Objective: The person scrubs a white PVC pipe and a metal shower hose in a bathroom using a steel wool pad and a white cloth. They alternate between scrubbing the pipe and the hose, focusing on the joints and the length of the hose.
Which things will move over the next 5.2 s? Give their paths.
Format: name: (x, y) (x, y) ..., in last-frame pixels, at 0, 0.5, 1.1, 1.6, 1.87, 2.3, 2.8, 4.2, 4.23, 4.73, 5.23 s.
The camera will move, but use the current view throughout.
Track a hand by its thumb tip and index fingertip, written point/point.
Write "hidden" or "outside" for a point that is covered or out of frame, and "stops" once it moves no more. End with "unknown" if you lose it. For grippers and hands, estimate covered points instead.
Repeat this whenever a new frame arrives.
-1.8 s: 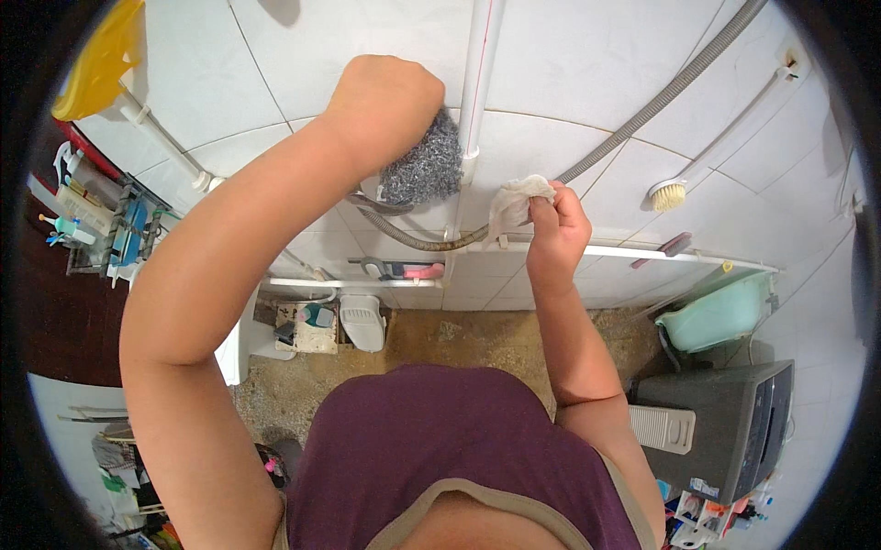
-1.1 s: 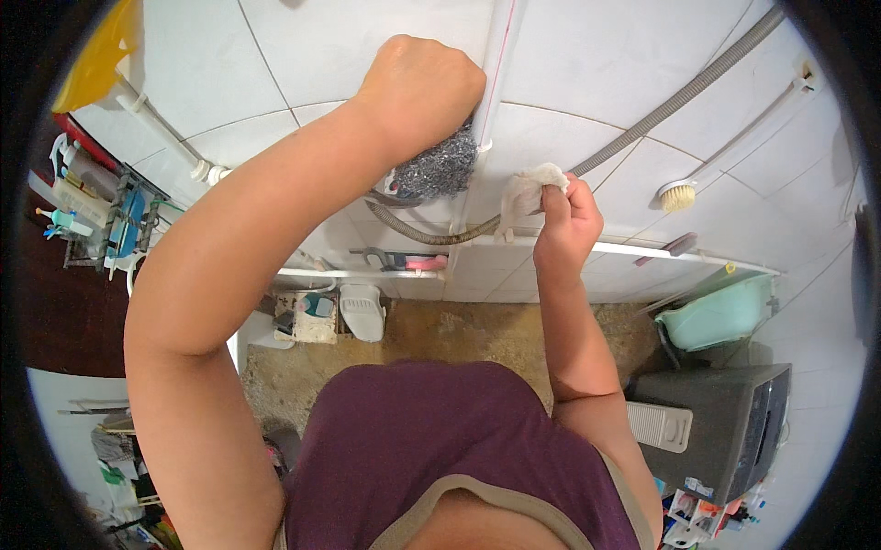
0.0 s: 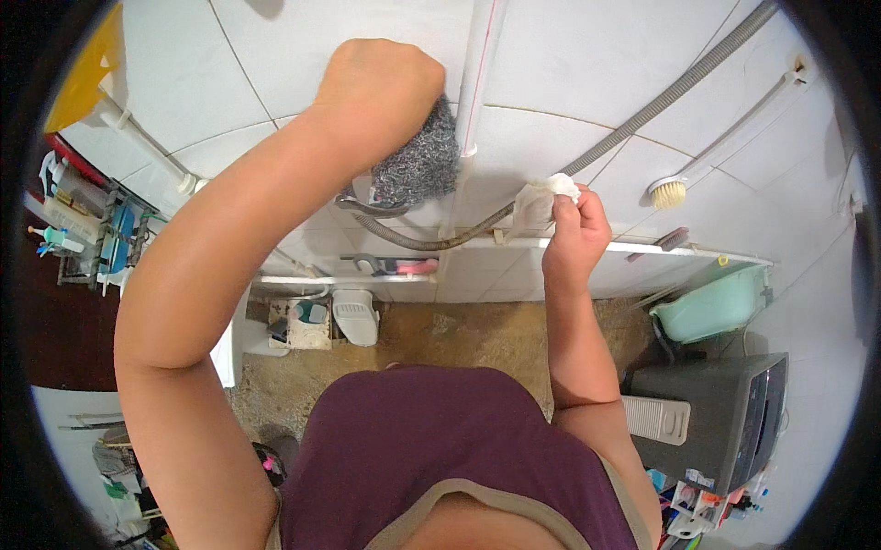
gray steel wool pad: (420, 161) (415, 169) (424, 160) (434, 106) (480, 243) (503, 295) (477, 231) (470, 140) (467, 137) (505, 177) (501, 173)
white cloth: (541, 199) (537, 210) (539, 212) (548, 215) (537, 247) (528, 309) (492, 310) (531, 263) (530, 263) (539, 256) (556, 252)
left hand: (416, 97)/(400, 96) (428, 101)/(413, 99) (401, 98)/(404, 96) (387, 62)/(371, 49) (427, 244)/(423, 236) (479, 295)/(477, 283) (460, 302)/(477, 266) (481, 152)/(444, 105) (478, 155)/(445, 109) (482, 147)/(453, 105) (481, 153)/(445, 108)
right hand: (560, 193)/(556, 188) (554, 207)/(551, 201) (557, 213)/(554, 207) (561, 217)/(558, 206) (540, 243)/(532, 220) (505, 301)/(515, 251) (501, 260)/(503, 241) (531, 222)/(520, 212) (533, 221)/(521, 212) (544, 211)/(533, 206) (562, 209)/(555, 206)

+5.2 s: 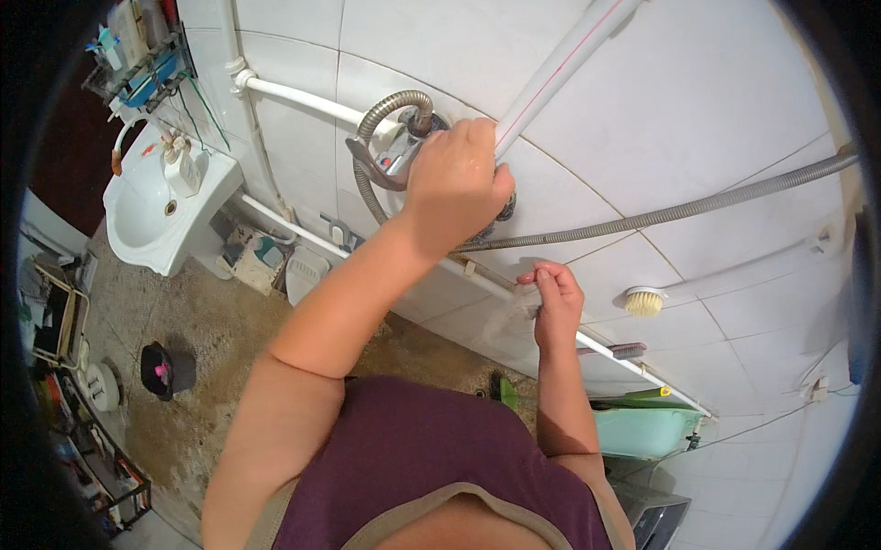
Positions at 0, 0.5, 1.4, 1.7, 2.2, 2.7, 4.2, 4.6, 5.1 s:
gray steel wool pad: (505, 208) (491, 174) (460, 111) (460, 113) (500, 187) (503, 174) (533, 186) (516, 204) (450, 237)
white cloth: (516, 308) (504, 304) (512, 296) (518, 295) (513, 293) (521, 307) (536, 337) (529, 335) (515, 329)
left hand: (497, 182)/(488, 127) (501, 192)/(487, 125) (522, 178)/(472, 97) (522, 176)/(474, 96) (503, 174)/(491, 116) (506, 175)/(497, 118) (580, 221)/(544, 163) (538, 249)/(540, 210) (457, 247)/(453, 208)
right hand: (542, 273)/(536, 267) (530, 267)/(523, 261) (534, 264)/(528, 259) (541, 264)/(535, 259) (534, 261)/(529, 257) (542, 276)/(536, 273) (555, 312)/(550, 308) (553, 307)/(548, 303) (540, 301)/(535, 296)

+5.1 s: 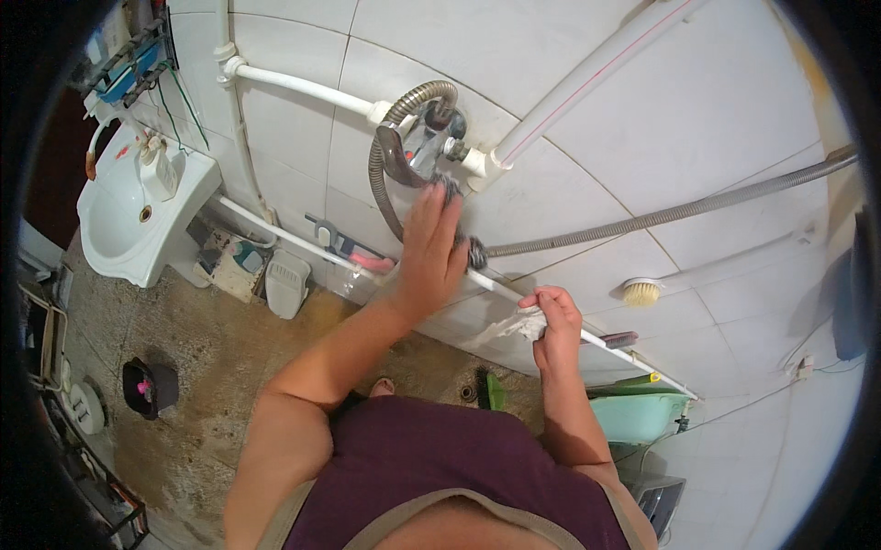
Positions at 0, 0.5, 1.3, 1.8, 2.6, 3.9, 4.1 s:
gray steel wool pad: (458, 234) (451, 216) (463, 203) (457, 206) (451, 202) (505, 167) (495, 117)
left hand: (464, 244)/(462, 204) (464, 226)/(458, 185) (475, 216)/(465, 180) (471, 220)/(463, 178) (469, 212)/(453, 181) (489, 137)/(503, 122) (513, 165)/(505, 125)

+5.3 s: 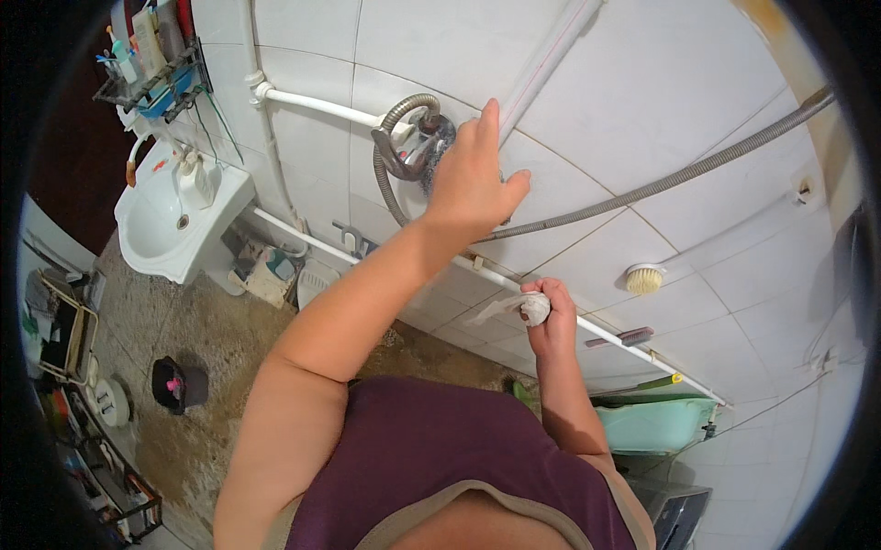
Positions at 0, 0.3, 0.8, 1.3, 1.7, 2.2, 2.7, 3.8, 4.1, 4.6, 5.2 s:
gray steel wool pad: (436, 158) (446, 163) (443, 150) (438, 152) (438, 156) (434, 163) (502, 194) (501, 206) (495, 194) (505, 226) (491, 208)
white cloth: (529, 308) (530, 301) (528, 300) (539, 309) (549, 317) (551, 321) (545, 320) (562, 332) (561, 323) (556, 328) (544, 324)
left hand: (525, 180)/(481, 106) (529, 167)/(477, 99) (516, 181)/(486, 108) (504, 180)/(489, 110) (516, 162)/(482, 93) (518, 154)/(469, 89) (488, 163)/(481, 113) (544, 213)/(505, 168) (538, 219)/(541, 185) (488, 201)/(469, 155) (480, 166)/(474, 131)
right hand: (549, 282)/(541, 282) (550, 277)/(542, 277) (548, 274)/(540, 274) (558, 285)/(552, 283) (568, 295)/(562, 293) (571, 299)/(564, 297) (566, 298)/(558, 297) (580, 310)/(574, 310) (580, 301)/(573, 302) (575, 305)/(568, 304) (563, 302)/(556, 302)

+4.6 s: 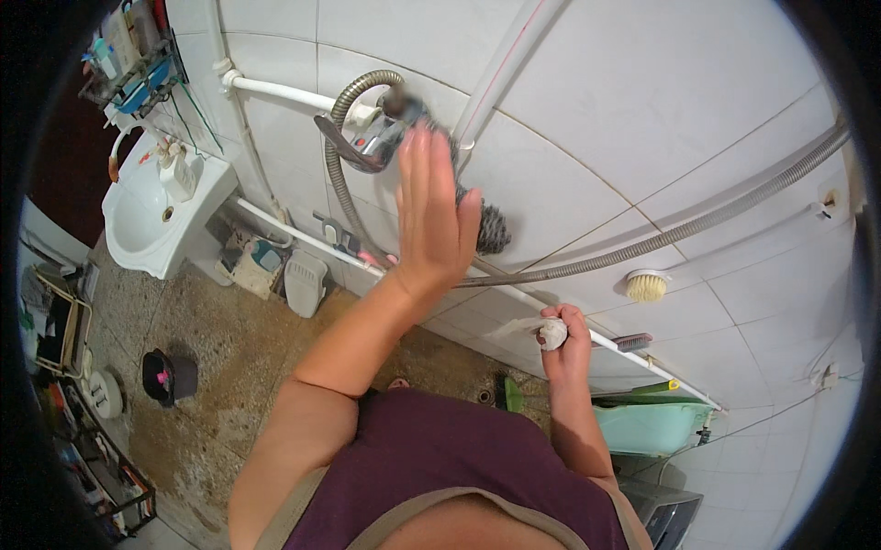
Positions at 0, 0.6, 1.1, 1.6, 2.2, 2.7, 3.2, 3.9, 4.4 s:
gray steel wool pad: (485, 224) (471, 202) (424, 204) (453, 179) (420, 170) (431, 192) (430, 141) (466, 177) (472, 178)
white cloth: (546, 333) (533, 329) (530, 331) (527, 325) (524, 309) (518, 300) (515, 312) (534, 321) (525, 311)
left hand: (467, 194)/(441, 140) (459, 152)/(451, 112) (425, 198)/(414, 158) (447, 151)/(442, 119) (443, 189)/(452, 131) (435, 146)/(439, 135) (435, 174)/(444, 146) (473, 180)/(403, 148) (471, 164)/(425, 147)
right hand: (568, 309)/(561, 308) (556, 305)/(548, 304) (553, 308)/(545, 306) (546, 303)/(540, 302) (544, 285)/(536, 286) (538, 276)/(530, 276) (538, 286)/(530, 286) (553, 300)/(547, 298) (542, 289)/(536, 288)

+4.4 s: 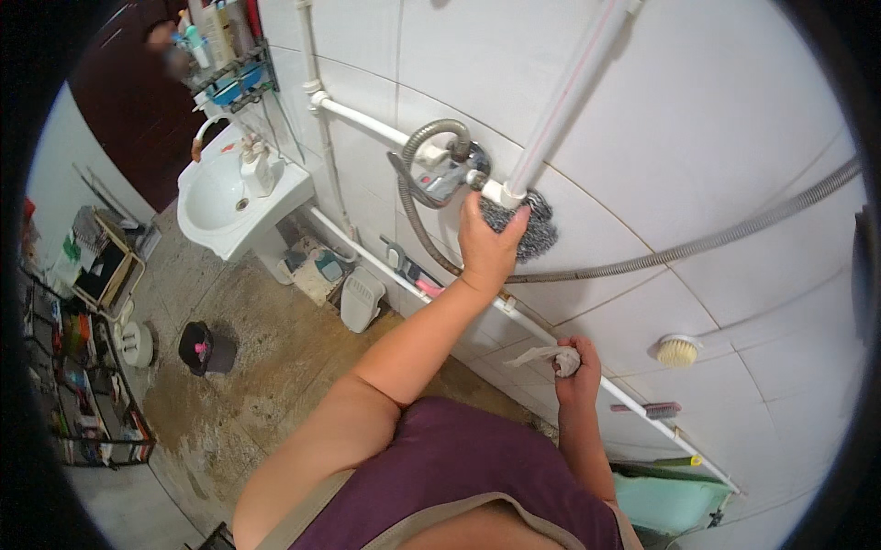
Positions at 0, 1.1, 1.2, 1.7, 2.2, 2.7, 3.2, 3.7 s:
gray steel wool pad: (524, 224) (361, 194) (352, 177) (371, 119) (364, 117) (420, 140) (339, 171) (360, 116)
white cloth: (560, 360) (552, 347) (550, 347) (528, 337) (491, 312) (483, 324) (536, 368) (532, 379)
left hand: (525, 211)/(486, 191) (368, 212)/(337, 178) (352, 195)/(322, 163) (367, 131)/(378, 104) (355, 126)/(362, 103) (423, 162)/(437, 142) (309, 155)/(329, 149) (336, 100)/(353, 103)
right hand: (580, 341)/(574, 340) (575, 325)/(567, 324) (574, 326)/(567, 324) (552, 315)/(546, 316) (514, 289)/(508, 288) (506, 302)/(501, 301) (561, 350)/(555, 349) (558, 362)/(552, 360)

